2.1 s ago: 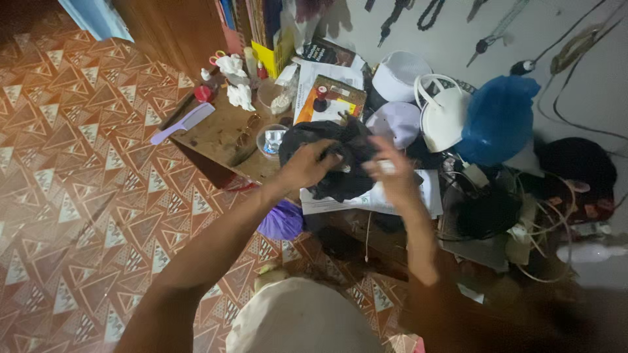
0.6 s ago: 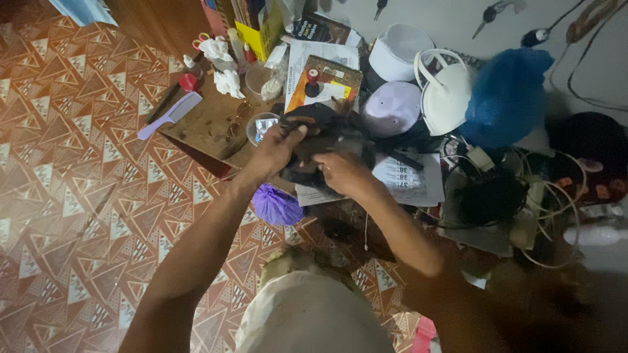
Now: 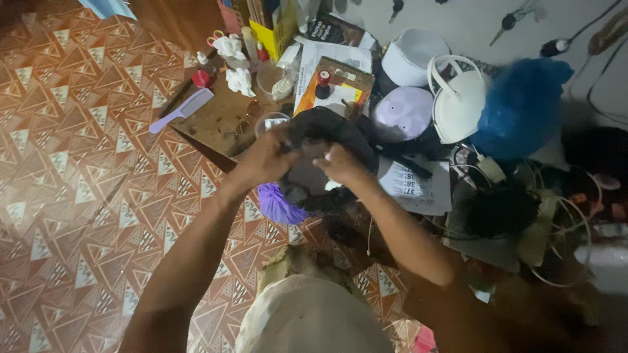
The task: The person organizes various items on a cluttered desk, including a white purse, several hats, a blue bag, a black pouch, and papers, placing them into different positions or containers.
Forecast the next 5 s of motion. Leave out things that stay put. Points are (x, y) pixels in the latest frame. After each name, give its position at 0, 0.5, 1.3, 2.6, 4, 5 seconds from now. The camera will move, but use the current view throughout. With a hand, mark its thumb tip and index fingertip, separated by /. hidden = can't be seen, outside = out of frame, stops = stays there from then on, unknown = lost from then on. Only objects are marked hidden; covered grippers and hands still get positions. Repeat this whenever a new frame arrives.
black plastic bag: (326, 162) (324, 157) (306, 158) (138, 211) (93, 86) outside
lavender comb: (182, 111) (182, 111) (182, 111) (182, 111) (208, 107) outside
left hand: (298, 151)/(297, 134) (263, 138)/(270, 135) (258, 143)/(265, 146) (90, 178)/(98, 179) (69, 58)/(71, 67) outside
right hand: (318, 156)/(323, 144) (314, 155)/(315, 128) (315, 155)/(319, 151) (198, 187)/(191, 182) (229, 91)/(230, 92) outside

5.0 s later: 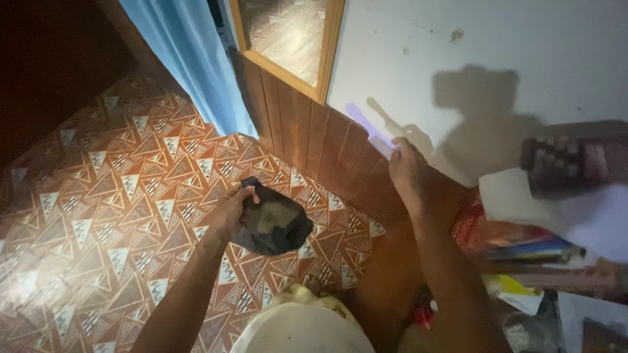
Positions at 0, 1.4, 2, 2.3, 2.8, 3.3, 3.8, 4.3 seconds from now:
black plastic bag: (272, 222) (267, 169) (267, 171) (259, 169) (255, 189) (247, 186) (256, 195) (248, 200)
lavender comb: (372, 131) (344, 89) (333, 100) (331, 116) (330, 136) (325, 137) (325, 140) (332, 139)
left hand: (250, 186)/(252, 192) (257, 140)/(259, 146) (250, 142)/(253, 148) (248, 143)/(250, 152) (239, 162)/(240, 171) (237, 163)/(238, 170) (237, 168)/(239, 175) (236, 175)/(236, 185)
right hand: (394, 152)/(394, 144) (357, 95)/(354, 99) (356, 119)/(368, 105) (334, 135)/(341, 132) (326, 139)/(329, 140) (327, 137)/(328, 135) (338, 147)/(337, 146) (342, 147)/(339, 144)

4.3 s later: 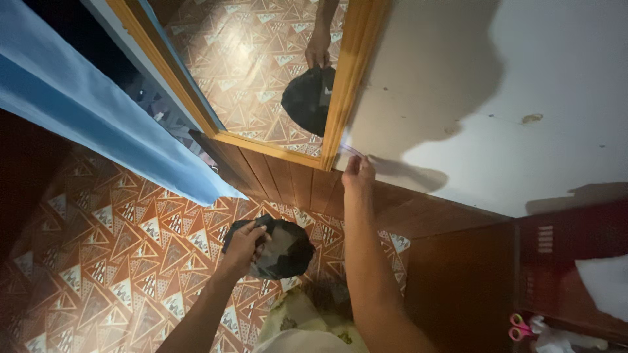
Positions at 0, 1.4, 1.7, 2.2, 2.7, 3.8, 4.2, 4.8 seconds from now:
black plastic bag: (282, 248) (266, 259) (280, 257) (290, 253) (292, 251) (323, 226) (350, 220) (353, 239)
lavender comb: (350, 151) (361, 169) (377, 176) (370, 169) (358, 163) (323, 121) stops
large crumpled white tissue: hidden hidden hidden hidden hidden (484, 258) (484, 258) (460, 231)
left hand: (263, 226)/(266, 236) (250, 242)/(252, 246) (258, 238)/(260, 245) (273, 233)/(276, 238) (279, 232)/(282, 236) (316, 205)/(316, 207) (330, 193)/(333, 195) (346, 206)/(347, 213)
right hand: (363, 157)/(359, 154) (388, 179)/(392, 177) (411, 188)/(414, 191) (395, 177)/(406, 182) (373, 171)/(389, 175) (393, 214)/(396, 207) (405, 233)/(400, 223) (453, 238)/(461, 228)

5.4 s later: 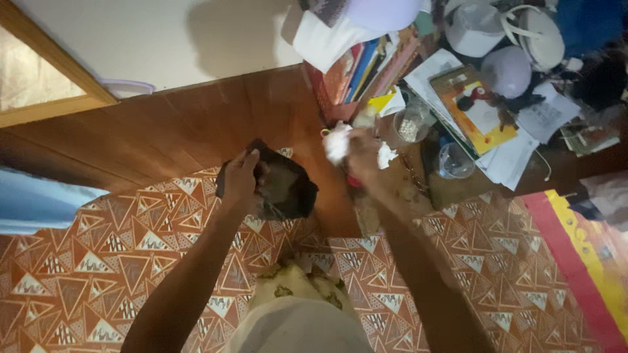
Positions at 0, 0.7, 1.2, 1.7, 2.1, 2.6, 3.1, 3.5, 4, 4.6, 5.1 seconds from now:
black plastic bag: (281, 186) (304, 184) (297, 182) (319, 181) (339, 184) (326, 175) (320, 180) (327, 182) (318, 179) (328, 185) (331, 182)
crumpled white tissue: (386, 155) (386, 155) (386, 155) (386, 155) (386, 155) (386, 155) (386, 155) (386, 155) (483, 185) (463, 190) (480, 204)
clear plastic piece: (373, 143) (373, 143) (381, 154) (416, 157) (352, 170) hidden hidden hidden hidden hidden hidden
small white tissue scrap: hidden (367, 138) (367, 138) (367, 138) (367, 138) (367, 138) (387, 143) (385, 143) hidden hidden hidden
left hand: (257, 150)/(263, 166) (267, 141)/(275, 149) (266, 146)/(270, 161) (291, 136)/(299, 140) (328, 128)/(331, 138) (311, 131)/(320, 138) (294, 136)/(299, 145) (304, 142)/(304, 161) (297, 137)/(305, 147) (306, 141)/(316, 151) (317, 138)/(324, 145)
right hand: (347, 137)/(342, 137) (384, 161)/(386, 154) (376, 167)/(390, 142) (413, 162)/(410, 150) (364, 174)/(358, 160) (381, 152)/(377, 145) (370, 154)/(365, 143) (368, 156)/(364, 146) (411, 163)/(438, 155) (407, 174)/(409, 176) (347, 169)/(347, 161)

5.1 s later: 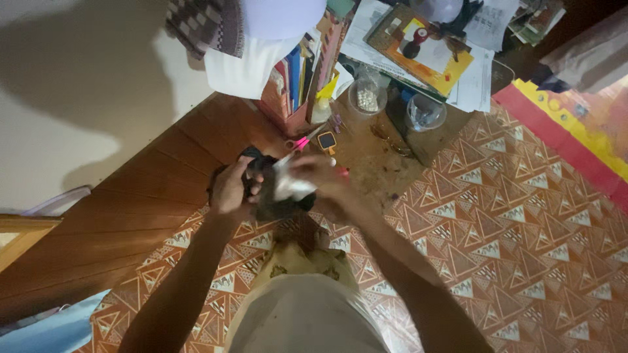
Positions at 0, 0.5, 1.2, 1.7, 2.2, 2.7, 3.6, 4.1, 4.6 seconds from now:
black plastic bag: (275, 192) (275, 191) (280, 190) (276, 194) (270, 196) (261, 203) (270, 202) (265, 206) (257, 204)
small white-capped bottle: (332, 162) (332, 162) (332, 162) (375, 159) (366, 165) stops
pink scissors: (300, 144) (300, 144) (300, 144) (300, 144) (300, 144) (307, 158) (362, 197) (353, 209) (353, 209)
left hand: (242, 160)/(254, 162) (234, 160)/(244, 163) (237, 162)/(249, 162) (233, 163)/(245, 168) (225, 173)/(240, 181) (218, 181)/(226, 187) (229, 176)/(238, 180) (222, 183)/(236, 201) (211, 187)/(223, 187)
right hand: (292, 172)/(291, 165) (282, 189)/(280, 188) (337, 166)/(340, 163) (367, 163)/(368, 160) (319, 164)/(322, 159) (304, 170)/(307, 167) (360, 195)/(364, 185) (331, 135)/(337, 126) (328, 124)/(328, 115)

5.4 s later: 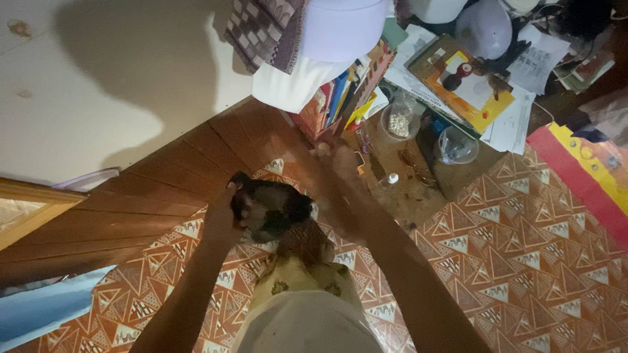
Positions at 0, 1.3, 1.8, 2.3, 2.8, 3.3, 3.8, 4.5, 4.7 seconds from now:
black plastic bag: (272, 209) (262, 209) (273, 211) (267, 212) (274, 213) (268, 212) (270, 213) (271, 201) (282, 201)
left hand: (230, 183)/(242, 187) (226, 191)/(235, 202) (226, 191)/(236, 200) (231, 192)/(237, 202) (231, 192)/(238, 199) (227, 193)/(236, 205) (229, 196)/(236, 206) (243, 183)/(249, 191) (246, 181)/(250, 193)
right hand: (319, 147)/(316, 146) (368, 152)/(374, 136) (372, 150)/(375, 136) (355, 154)/(355, 143) (353, 146)/(353, 137) (345, 148)/(348, 142) (358, 145)/(364, 142) (354, 147)/(353, 139) (349, 151)/(349, 143)

